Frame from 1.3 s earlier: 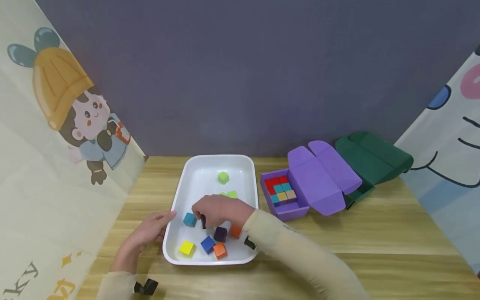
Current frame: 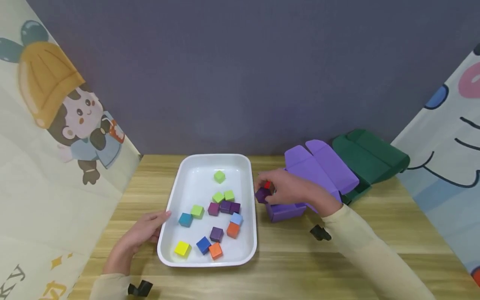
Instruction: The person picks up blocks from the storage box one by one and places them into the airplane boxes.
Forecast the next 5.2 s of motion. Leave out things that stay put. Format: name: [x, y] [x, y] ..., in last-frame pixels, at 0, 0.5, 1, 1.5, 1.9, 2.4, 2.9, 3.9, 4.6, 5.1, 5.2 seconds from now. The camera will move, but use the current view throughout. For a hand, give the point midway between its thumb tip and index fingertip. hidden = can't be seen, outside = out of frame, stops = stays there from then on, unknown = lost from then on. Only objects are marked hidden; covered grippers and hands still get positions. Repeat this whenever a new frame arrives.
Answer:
dark purple cube: [263, 195] [278, 191] [276, 196] [275, 202] [275, 203] [274, 205] [275, 205] hidden hidden [275, 206] [275, 206]
right hand: [264, 197] [279, 193] [277, 199] [277, 205] [277, 207] [278, 206] [279, 207] [263, 204] [252, 220] [231, 233] [226, 235]

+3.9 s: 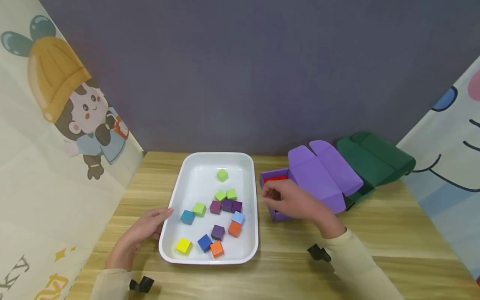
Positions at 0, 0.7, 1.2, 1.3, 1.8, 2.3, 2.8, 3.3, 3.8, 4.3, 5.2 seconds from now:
right hand: [265, 203] [254, 219] [233, 231] [227, 232] [208, 220] [212, 230] [219, 238] [217, 240] [214, 239] [214, 241] [211, 242]

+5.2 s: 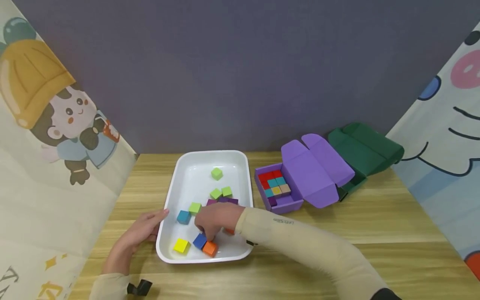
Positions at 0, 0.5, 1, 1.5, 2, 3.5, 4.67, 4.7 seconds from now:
dark purple cube: hidden hidden hidden [216, 217] [245, 206] [280, 196] stops
right hand: [209, 241] [205, 242] [198, 236] [216, 222] [248, 211] [283, 198] stops

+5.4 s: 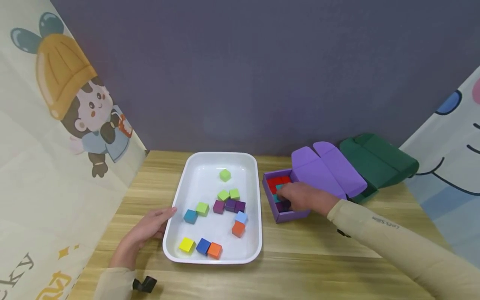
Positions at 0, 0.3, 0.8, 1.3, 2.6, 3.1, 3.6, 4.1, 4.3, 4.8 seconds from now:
dark purple cube: [287, 205] [287, 205] [288, 205] [288, 206] [294, 212] stops
purple cardboard box with open lid: [307, 185] [307, 185] [307, 185] [307, 185] [316, 191] stops
right hand: [289, 207] [292, 206] [294, 206] [298, 196] [304, 216] [297, 204] [274, 183] [242, 180] [229, 179] [224, 199]

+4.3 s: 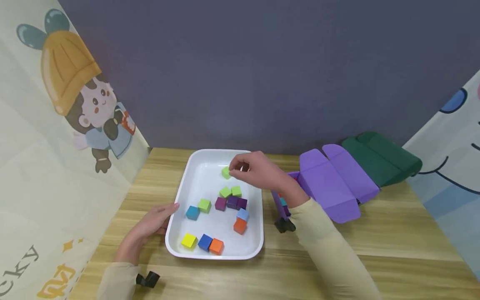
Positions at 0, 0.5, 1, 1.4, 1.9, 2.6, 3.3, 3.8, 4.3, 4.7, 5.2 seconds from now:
dark purple cube: [233, 202] [233, 202] [231, 204] [231, 202] [233, 188] [283, 180] [300, 196] [302, 203] stops
right hand: [231, 176] [226, 196] [232, 203] [235, 204] [235, 189] [284, 181] [303, 198] [306, 206] stops

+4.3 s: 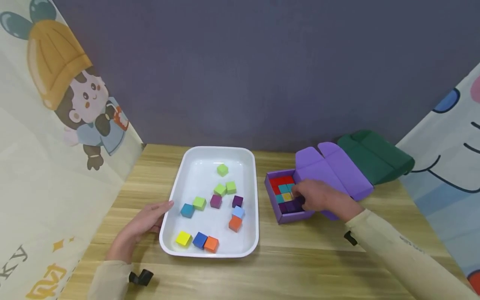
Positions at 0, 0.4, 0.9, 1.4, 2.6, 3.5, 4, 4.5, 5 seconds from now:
dark purple cube: [299, 202] [300, 202] [300, 201] [300, 202] [299, 205] [299, 209] [312, 228] stops
purple cardboard box with open lid: [311, 186] [311, 186] [311, 186] [311, 186] [311, 186] [311, 186] [311, 186] [312, 189] [314, 196]
right hand: [303, 206] [304, 206] [303, 207] [302, 208] [304, 204] [304, 203] [300, 202] [284, 221] [286, 230]

